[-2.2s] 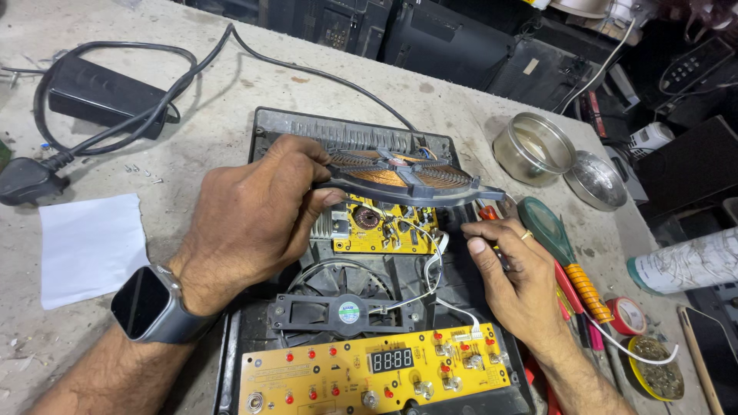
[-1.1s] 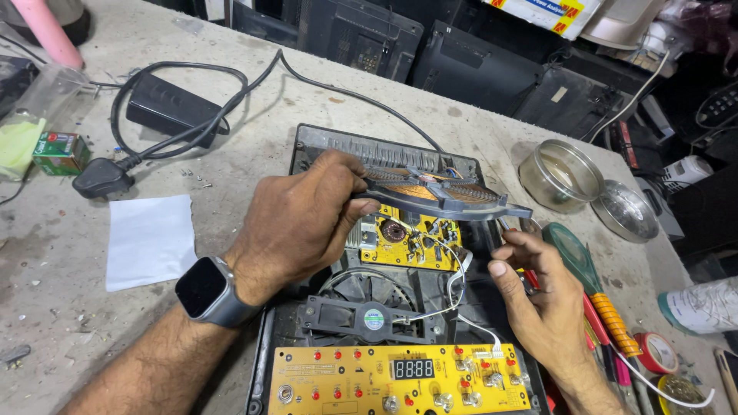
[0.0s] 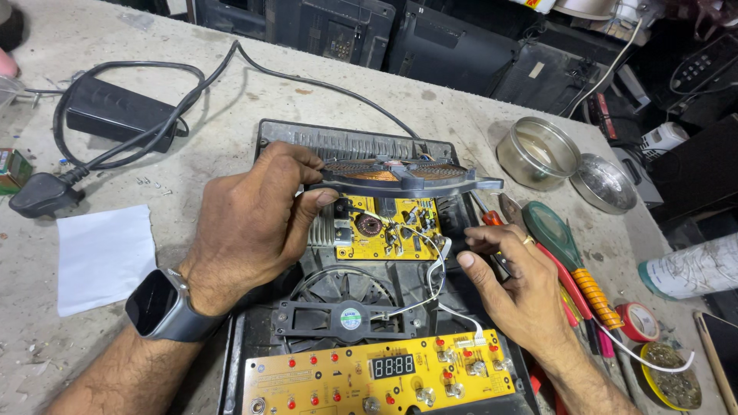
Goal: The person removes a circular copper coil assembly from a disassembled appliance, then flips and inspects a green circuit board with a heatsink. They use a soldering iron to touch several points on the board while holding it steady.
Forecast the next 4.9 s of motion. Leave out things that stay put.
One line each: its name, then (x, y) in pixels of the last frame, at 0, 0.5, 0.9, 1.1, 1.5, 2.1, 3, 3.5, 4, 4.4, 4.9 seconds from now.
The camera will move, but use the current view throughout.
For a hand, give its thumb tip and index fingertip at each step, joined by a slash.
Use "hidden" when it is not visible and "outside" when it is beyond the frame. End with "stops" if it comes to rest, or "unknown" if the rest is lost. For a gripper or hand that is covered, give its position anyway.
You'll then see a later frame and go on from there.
circular copper coil assembly: (394, 176) (394, 177) (395, 177) (395, 177) (394, 177) (386, 186) (394, 184) (397, 190) stops

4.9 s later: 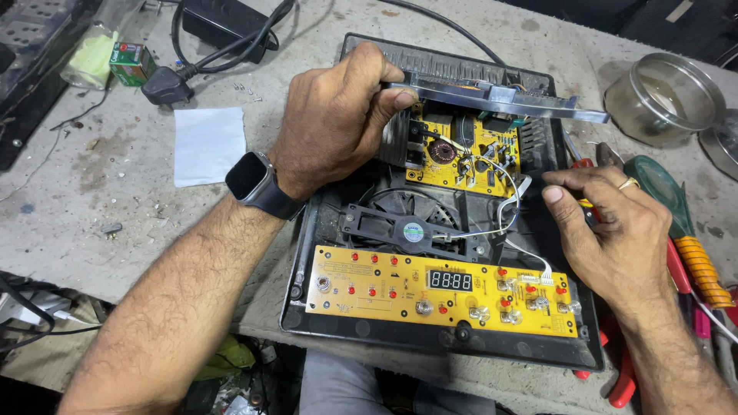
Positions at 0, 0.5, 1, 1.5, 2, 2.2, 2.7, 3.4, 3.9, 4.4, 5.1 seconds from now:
circular copper coil assembly: (484, 97) (484, 95) (482, 89) (479, 90) (477, 96) (481, 97) (487, 101) (473, 104) (464, 112) (463, 125) (455, 136)
small yellow and red screwdriver: (588, 207) hidden hidden hidden hidden (610, 182) (610, 171) (610, 156) (594, 170) (589, 200) hidden
left hand: (415, 100)/(389, 88) (416, 94)/(386, 87) (415, 97)/(387, 87) (414, 96)/(389, 85) (416, 104)/(392, 89) (415, 104)/(391, 89) (406, 137)/(385, 76) (377, 162)/(383, 76) (382, 167)/(384, 59) (383, 147)/(392, 38) (390, 159)/(407, 98)
right hand: (551, 193)/(554, 180) (530, 180)/(529, 164) (486, 162)/(487, 146) (474, 172)/(486, 169) (512, 161)/(526, 175) (578, 140)/(609, 159) (581, 133)/(597, 114) (565, 133)/(586, 118) (547, 150)/(568, 141) (533, 191)/(548, 167) (533, 175)/(531, 164)

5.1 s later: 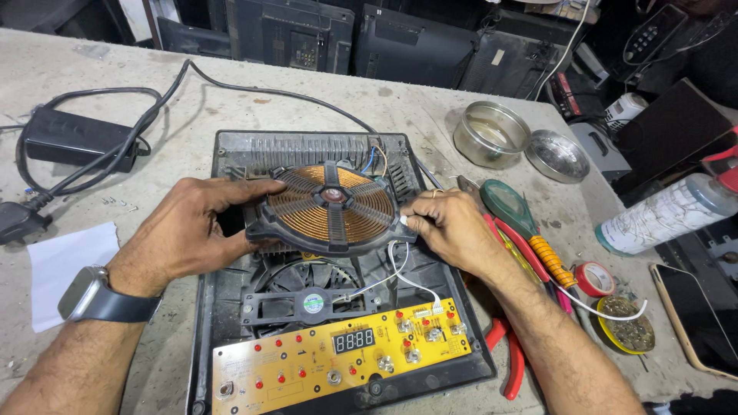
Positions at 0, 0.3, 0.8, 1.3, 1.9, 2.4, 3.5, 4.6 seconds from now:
circular copper coil assembly: (332, 205) (327, 192) (324, 183) (321, 184) (324, 189) (326, 196) (329, 196) (333, 203)
left hand: (276, 240)/(279, 183) (272, 218)/(272, 173) (267, 197)/(265, 172) (261, 197)/(258, 174) (267, 203)/(261, 176) (268, 225)/(266, 180) (273, 226)/(266, 181) (278, 246)/(276, 183)
right hand: (406, 221)/(402, 212) (400, 222)/(401, 216) (371, 231)/(372, 205) (355, 222)/(354, 212) (366, 223)/(364, 213) (405, 232)/(424, 216) (409, 224)/(410, 212) (406, 246)/(427, 216)

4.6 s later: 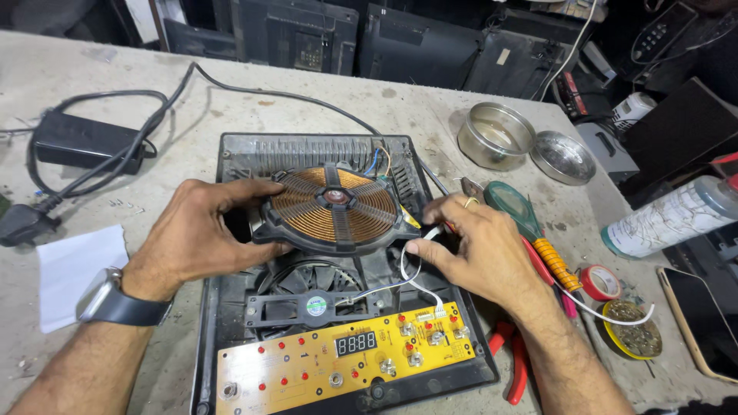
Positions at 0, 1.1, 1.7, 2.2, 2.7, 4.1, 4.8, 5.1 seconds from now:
circular copper coil assembly: (336, 206) (321, 120) (310, 111) (309, 110) (306, 109) (309, 112) (312, 111) (315, 111)
left hand: (281, 249)/(279, 187) (259, 125)/(250, 175) (283, 177)/(235, 111) (280, 183)/(249, 114) (281, 183)/(246, 115) (280, 186)/(249, 112) (279, 182)/(253, 113) (279, 181)/(256, 113)
right hand: (409, 250)/(430, 219) (397, 112)/(380, 106) (389, 109)/(379, 111) (410, 104)/(378, 112) (401, 108)/(374, 116) (404, 111)/(385, 121) stops

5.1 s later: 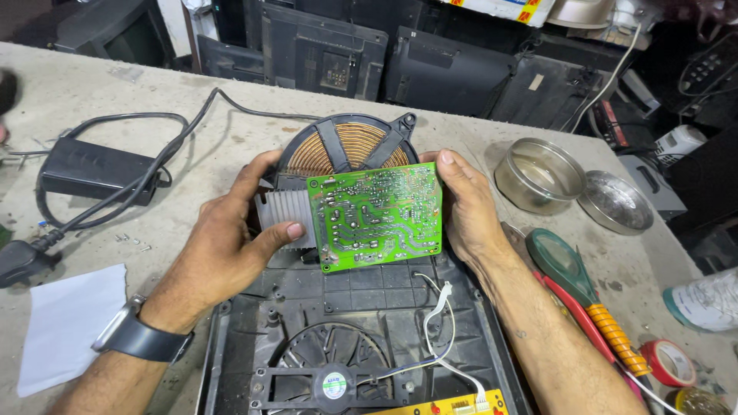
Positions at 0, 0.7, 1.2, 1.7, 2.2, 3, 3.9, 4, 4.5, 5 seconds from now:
circular copper coil assembly: (346, 150) (342, 149) (342, 149) (344, 150) (341, 155) (374, 202) (387, 256) (388, 257) (372, 256) (392, 240)
green and yellow circuit board with heatsink: (364, 217) (365, 218) (366, 217) (368, 219) (369, 219) (418, 294) (420, 311) (423, 309) (428, 297) (400, 294)
left hand: (300, 229)/(281, 151) (299, 232)/(273, 148) (299, 233)/(275, 151) (299, 231)/(274, 148) (303, 248)/(281, 197) (342, 327)/(343, 316) (346, 398)/(326, 378) (344, 403)/(332, 385) (359, 389)/(345, 362) (318, 341)/(349, 307)
right hand: (447, 156)/(421, 162) (449, 153)/(421, 162) (458, 150)/(423, 163) (457, 153)/(424, 164) (442, 153)/(410, 165) (499, 281)/(484, 254) (489, 326)/(484, 292) (489, 327)/(486, 296) (489, 320)/(491, 286) (473, 310)/(477, 292)

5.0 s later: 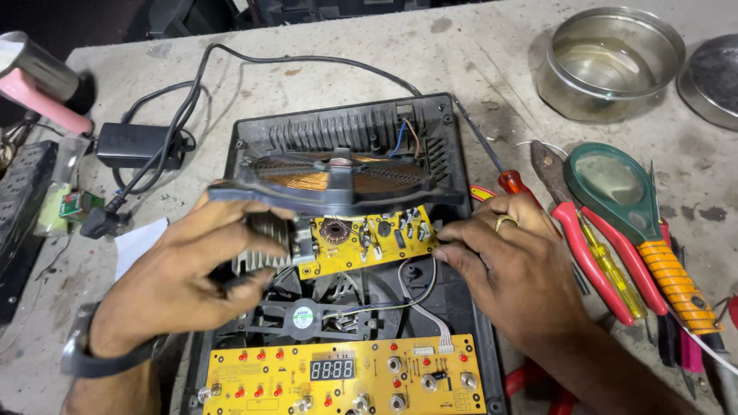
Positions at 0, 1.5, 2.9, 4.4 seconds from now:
circular copper coil assembly: (338, 184) (303, 163) (240, 111) (242, 108)
green and yellow circuit board with heatsink: (349, 239) (336, 217) (307, 161) (305, 161)
left hand: (271, 282)/(291, 253) (261, 252)/(261, 194) (235, 174)/(238, 145) (235, 175)/(245, 152)
right hand: (440, 253)/(447, 233) (435, 263)/(438, 237) (437, 258)/(449, 215) (443, 259)/(454, 221)

